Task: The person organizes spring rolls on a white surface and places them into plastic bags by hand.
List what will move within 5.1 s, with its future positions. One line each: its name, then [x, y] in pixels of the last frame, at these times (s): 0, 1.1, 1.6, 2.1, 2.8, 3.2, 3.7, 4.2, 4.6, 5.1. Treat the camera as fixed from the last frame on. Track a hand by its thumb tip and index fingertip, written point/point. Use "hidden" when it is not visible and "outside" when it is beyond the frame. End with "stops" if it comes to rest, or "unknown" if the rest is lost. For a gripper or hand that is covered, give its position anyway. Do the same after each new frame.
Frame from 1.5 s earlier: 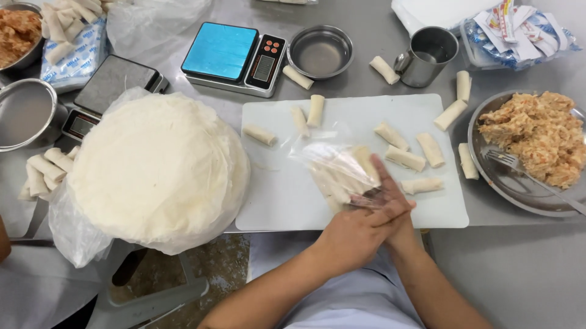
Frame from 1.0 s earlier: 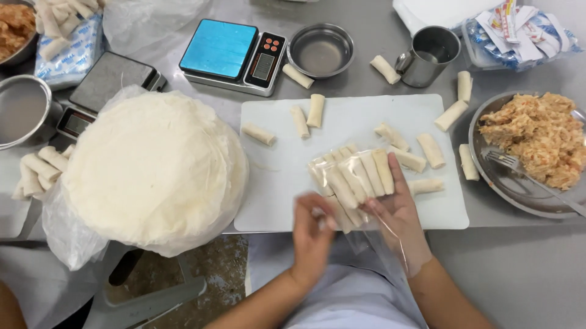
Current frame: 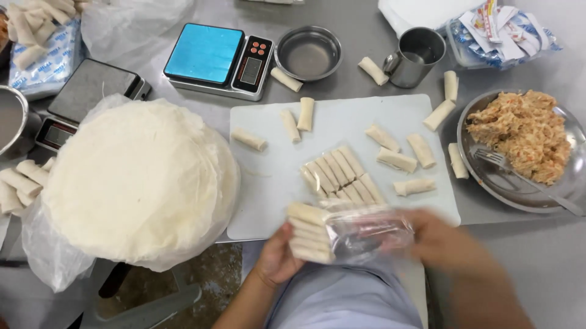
clear plastic bag with spring rolls: [331, 233] [311, 201] [343, 220] [344, 235] [334, 237] [326, 236] [337, 244] [343, 236] [330, 233] [338, 240]
left hand: [290, 225]/[315, 210] [270, 184]/[294, 176] [294, 195]/[324, 181] [305, 205]/[333, 195] [295, 200]/[334, 194] [294, 198]/[332, 192] [307, 211]/[337, 206] [303, 210]/[339, 207] [294, 208]/[337, 205] [303, 209]/[334, 201]
right hand: [381, 254]/[358, 228] [387, 203]/[380, 183] [388, 215]/[381, 192] [379, 247]/[367, 200] [347, 251]/[347, 206] [350, 243]/[345, 208] [357, 250]/[353, 227] [366, 228]/[373, 212] [366, 241]/[348, 217] [360, 251]/[350, 212]

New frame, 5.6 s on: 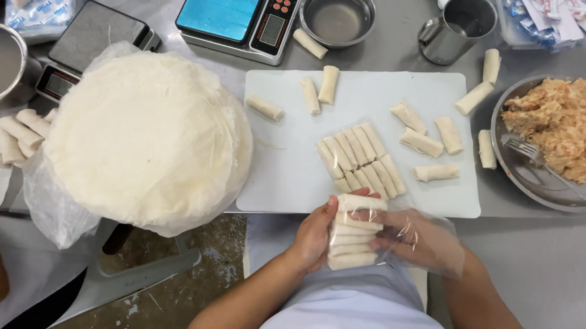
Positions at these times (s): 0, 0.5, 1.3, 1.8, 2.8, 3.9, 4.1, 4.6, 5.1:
clear plastic bag with spring rolls: [364, 232] [354, 223] [300, 167] stops
spring roll: [265, 107] [265, 107] [298, 106] [348, 146] [350, 167] [348, 160] [338, 157] [315, 148] [277, 165]
spring roll: [408, 118] [408, 118] [411, 111] [363, 150] [361, 169] [361, 166] [349, 160] [329, 155] [292, 166]
spring roll: [421, 143] [421, 143] [421, 143] [421, 143] [377, 166] [379, 163] [362, 156] [344, 152] [302, 165]
spring roll: [449, 135] [449, 135] [449, 135] [449, 135] [449, 135] [404, 152] [375, 159] [357, 149] [310, 164]
spring roll: [473, 98] [473, 98] [473, 98] [473, 98] [473, 98] [473, 98] [473, 98] [398, 124] [320, 158]
left hand: [333, 196]/[369, 193] [322, 186]/[362, 184] [313, 109]/[307, 97] [366, 148]/[365, 122] [369, 164]/[373, 139] [385, 162]/[378, 138] [372, 161]/[361, 133] [348, 147]/[337, 121] [312, 163]/[292, 138]
right hand: [370, 244]/[353, 218] [375, 234]/[374, 204] [419, 105]/[405, 94] [369, 150]/[367, 139] [405, 172]/[397, 162] [405, 163]/[416, 141] [366, 179]/[375, 151] [400, 132]/[404, 96] [334, 135]/[327, 133]

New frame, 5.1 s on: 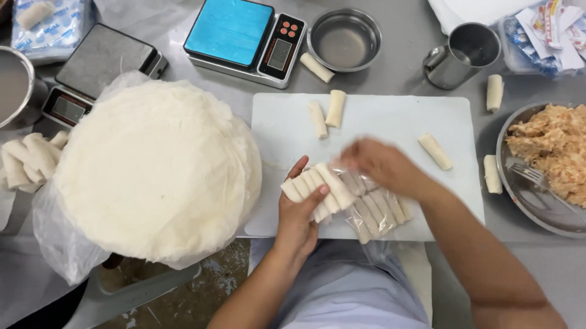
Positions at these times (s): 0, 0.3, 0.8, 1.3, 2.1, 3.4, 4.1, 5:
clear plastic bag with spring rolls: [319, 199] [319, 199] [319, 199] [319, 199] [319, 199] [305, 175] [303, 177] [313, 183]
spring roll: [292, 191] [274, 183] [293, 185] [320, 209] [370, 225] [435, 235] [388, 299] [344, 236]
spring roll: [304, 189] [283, 184] [305, 186] [337, 211] [386, 220] [454, 233] [392, 294] [353, 234]
spring roll: [316, 190] [294, 183] [319, 186] [347, 207] [392, 209] [461, 224] [393, 282] [360, 231]
spring roll: [324, 189] [304, 179] [332, 184] [356, 202] [397, 199] [461, 209] [384, 256] [360, 219]
spring roll: [335, 185] [315, 173] [342, 180] [367, 194] [408, 197] [478, 211] [392, 254] [369, 219]
spring roll: [318, 120] [316, 113] [355, 170] [377, 182] [413, 189] [483, 203] [387, 236] [372, 211]
left hand: [327, 188]/[304, 161] [302, 174]/[292, 149] [337, 183]/[312, 150] [361, 202]/[333, 166] [366, 267]/[360, 190] [331, 231]/[341, 231] [340, 226]/[339, 229] [347, 236]/[347, 238]
right hand: [350, 163]/[341, 159] [312, 129]/[328, 117] [349, 192]/[362, 159] [372, 203]/[391, 169] [378, 229]/[414, 176] [447, 235]/[487, 186] [399, 284]/[379, 221] [359, 247]/[374, 205]

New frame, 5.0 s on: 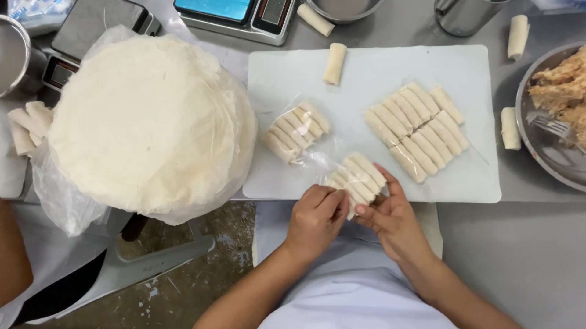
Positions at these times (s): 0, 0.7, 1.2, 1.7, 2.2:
clear plastic bag with spring rolls: [307, 142] [310, 153] [304, 152] [302, 160] [297, 155]
spring roll: [339, 194] [306, 178] [293, 185] stops
spring roll: [345, 187] [314, 172] [299, 177] stops
spring roll: [352, 184] [323, 168] [306, 170] stops
spring roll: [358, 179] [334, 167] [326, 169] [318, 171] [318, 171]
spring roll: [363, 174] [341, 161] [321, 158] stops
spring roll: [369, 169] [351, 157] [332, 155] stops
left hand: [344, 196]/[343, 197] [349, 197]/[347, 194] [353, 174]/[350, 179] [324, 221]/[335, 219] [311, 223]/[323, 225]
right hand: [358, 208]/[375, 166] [349, 199]/[362, 155] [369, 177]/[368, 176] [326, 204]/[332, 150] [332, 210]/[330, 147]

